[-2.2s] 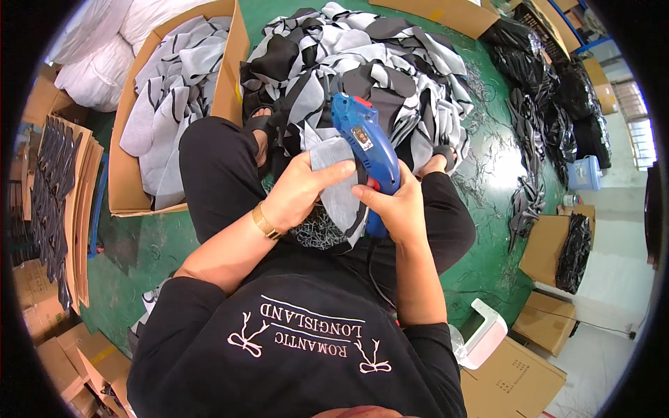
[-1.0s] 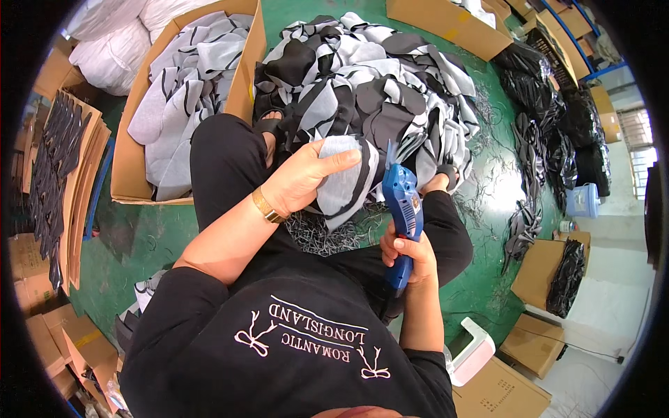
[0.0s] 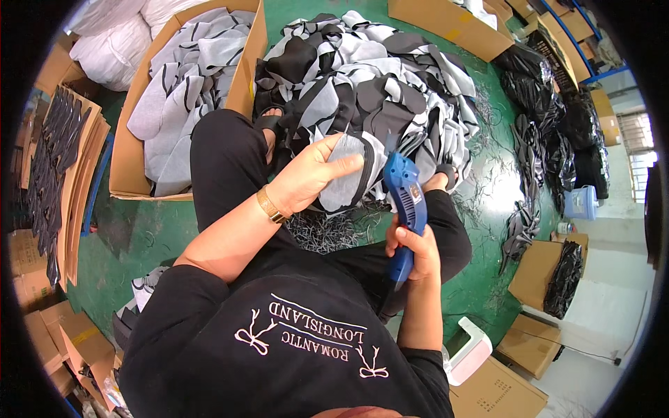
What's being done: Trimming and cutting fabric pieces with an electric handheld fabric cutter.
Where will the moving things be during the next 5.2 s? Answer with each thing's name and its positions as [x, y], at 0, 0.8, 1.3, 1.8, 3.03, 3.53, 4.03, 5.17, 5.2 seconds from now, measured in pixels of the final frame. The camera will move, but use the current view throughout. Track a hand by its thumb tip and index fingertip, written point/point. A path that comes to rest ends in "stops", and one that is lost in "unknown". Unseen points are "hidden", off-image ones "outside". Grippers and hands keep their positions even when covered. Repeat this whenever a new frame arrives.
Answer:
blue electric fabric cutter: [409, 205] [401, 216] [403, 222] [406, 182] [399, 218] [406, 216] [408, 200] [397, 233] [397, 233]
gray fabric piece with black trim: [348, 173] [345, 165] [340, 170] [354, 182] [342, 151] [341, 151] [346, 168] [351, 159] [350, 159]
left hand: [360, 161]/[368, 149] [354, 160]/[357, 145] [342, 179]/[353, 164] [357, 200]/[366, 186] [353, 157]/[355, 141] [350, 164]/[358, 147] [345, 185]/[361, 175] [355, 168]/[367, 156] [355, 169]/[367, 157]
right hand: [397, 233]/[394, 223] [391, 244]/[396, 230] [393, 249]/[395, 232] [387, 214]/[396, 199] [386, 246]/[391, 229] [395, 246]/[398, 229] [397, 230]/[399, 214] [388, 264]/[385, 251] [387, 264]/[385, 251]

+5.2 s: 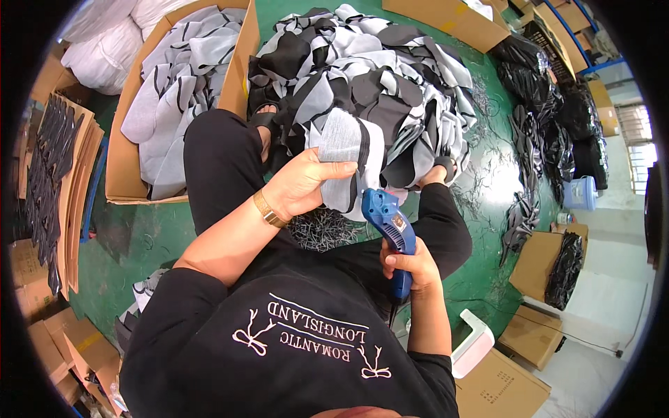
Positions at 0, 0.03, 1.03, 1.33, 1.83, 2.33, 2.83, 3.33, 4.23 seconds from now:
blue electric fabric cutter: [396, 230] [396, 230] [381, 167] [400, 185] [397, 218] [399, 217] [434, 170] [446, 164] [422, 161]
gray fabric piece with black trim: [347, 157] [347, 157] [350, 192] [353, 188] [339, 167] [337, 191] [306, 141] hidden hidden
left hand: [352, 166]/[364, 153] [352, 167]/[364, 154] [356, 174]/[367, 171] [347, 164]/[356, 154] [342, 166]/[349, 155] [334, 185]/[349, 171] [258, 125]/[264, 108] [291, 122]/[293, 119] [326, 196]/[324, 196]
right hand: [388, 261]/[385, 248] [387, 261]/[385, 248] [366, 204]/[379, 187] [387, 215]/[392, 199] [389, 245]/[393, 229] [391, 245]/[395, 227] [421, 202]/[417, 189] [439, 182]/[430, 176] [415, 178]/[410, 175]

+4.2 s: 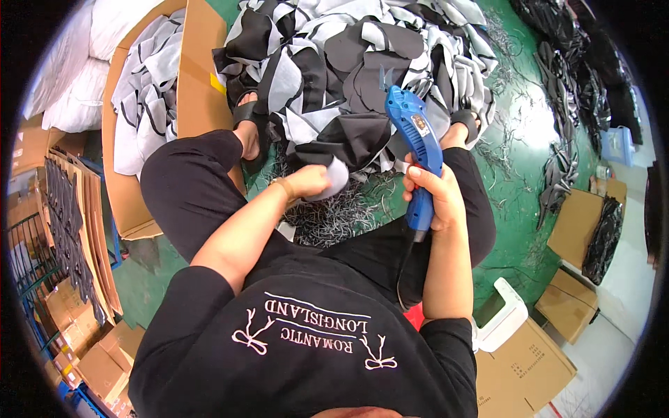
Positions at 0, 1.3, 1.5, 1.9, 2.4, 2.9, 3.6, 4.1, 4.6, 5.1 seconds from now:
blue electric fabric cutter: [420, 141] [376, 221] [372, 225] [374, 221] [380, 229] [381, 233] [376, 221] [360, 166] [340, 165] [383, 231]
gray fabric piece with black trim: [331, 178] [259, 152] [255, 152] [254, 154] [258, 163] [265, 181] [289, 198] [294, 205] [299, 209] [280, 203]
left hand: [325, 183]/[326, 182] [280, 157]/[294, 154] [286, 162]/[291, 150] [290, 173]/[289, 152] [287, 191]/[287, 171] [285, 216]/[293, 190] [293, 228]/[305, 200] [298, 237]/[315, 200] [298, 199]/[311, 171] [272, 167]/[291, 142]
right hand: [410, 170]/[407, 160] [365, 255]/[376, 232] [363, 258]/[375, 238] [366, 257]/[377, 237] [372, 267]/[379, 241] [374, 272]/[380, 246] [367, 260]/[372, 232] [347, 216]/[357, 187] [323, 217]/[341, 187] [375, 269]/[377, 246]

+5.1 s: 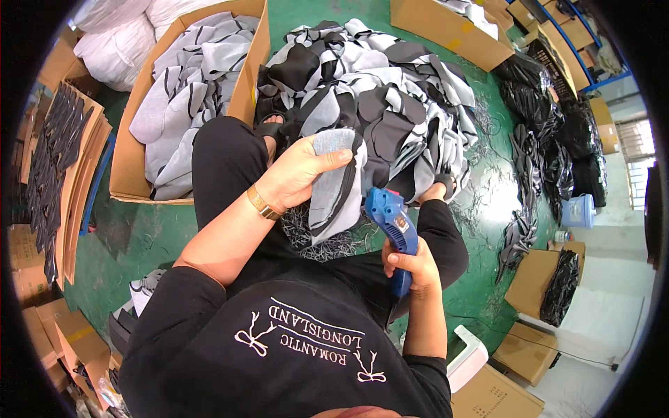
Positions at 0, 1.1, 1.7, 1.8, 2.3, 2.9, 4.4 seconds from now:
blue electric fabric cutter: [397, 230] [403, 220] [389, 231] [389, 226] [401, 223] [399, 228] [378, 190]
gray fabric piece with black trim: [337, 184] [339, 182] [340, 188] [344, 184] [343, 182] [338, 180] [354, 214]
left hand: [348, 152]/[357, 144] [349, 155]/[357, 152] [354, 172]/[358, 146] [356, 176]/[362, 149] [349, 155]/[350, 152] [348, 176]/[350, 163] [347, 179]/[353, 197]
right hand: [390, 258]/[388, 245] [394, 251]/[389, 238] [383, 261]/[376, 250] [384, 257]/[376, 246] [391, 249]/[397, 235] [391, 255]/[397, 239] [378, 226]/[388, 203]

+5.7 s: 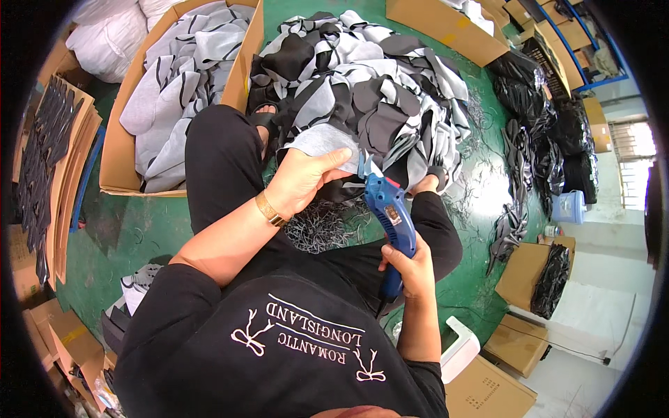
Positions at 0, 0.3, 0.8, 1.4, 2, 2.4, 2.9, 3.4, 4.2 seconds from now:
blue electric fabric cutter: [394, 219] [391, 222] [403, 219] [406, 203] [390, 177] [391, 235] [389, 228] [396, 207] [401, 171]
gray fabric piece with black trim: [327, 148] [330, 147] [334, 148] [340, 165] [346, 183] [341, 171] [348, 162] [353, 167] [345, 188]
left hand: [342, 146]/[347, 139] [351, 155]/[351, 140] [353, 165]/[357, 152] [349, 189]/[362, 170] [356, 169]/[363, 157] [346, 159]/[359, 149] [356, 169]/[367, 159] [357, 185]/[369, 168] [343, 153]/[353, 154]
right hand: [383, 248]/[388, 233] [378, 251]/[383, 236] [393, 251]/[397, 233] [396, 237]/[399, 222] [380, 213]/[382, 198] [384, 265]/[380, 251] [382, 262]/[378, 250] [390, 241]/[382, 229] [389, 203]/[391, 191]

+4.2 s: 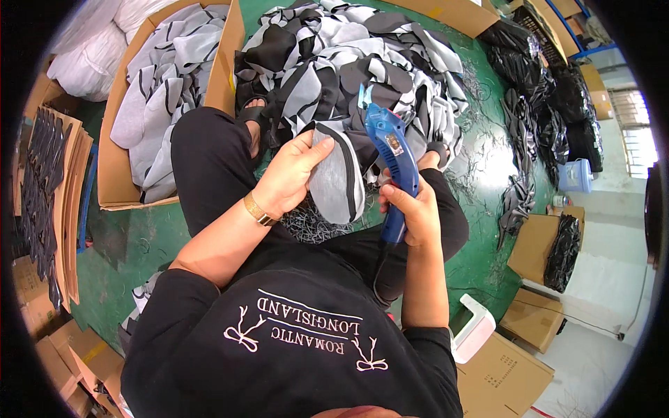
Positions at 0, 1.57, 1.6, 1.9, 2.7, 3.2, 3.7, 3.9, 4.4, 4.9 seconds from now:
blue electric fabric cutter: [394, 152] [369, 141] [369, 141] [366, 141] [371, 142] [369, 142] [371, 141] [369, 142] [356, 139] [351, 139]
gray fabric piece with black trim: [337, 176] [330, 171] [330, 171] [327, 168] [331, 170] [330, 169] [329, 163] [326, 160] [314, 156] [315, 157]
left hand: [330, 140]/[341, 139] [344, 169]/[347, 154] [344, 169]/[346, 153] [343, 171]/[344, 150] [342, 165]/[338, 139] [342, 167]/[337, 139] [341, 165]/[331, 135] [338, 162]/[326, 131] [336, 165]/[321, 128] [340, 170]/[321, 134]
right hand: [384, 187]/[386, 173] [359, 176]/[364, 162] [359, 177]/[365, 162] [356, 179]/[363, 164] [362, 177]/[367, 164] [361, 174]/[365, 166] [361, 176]/[366, 165] [354, 181]/[366, 164] [343, 180]/[356, 160] [348, 176]/[352, 159]

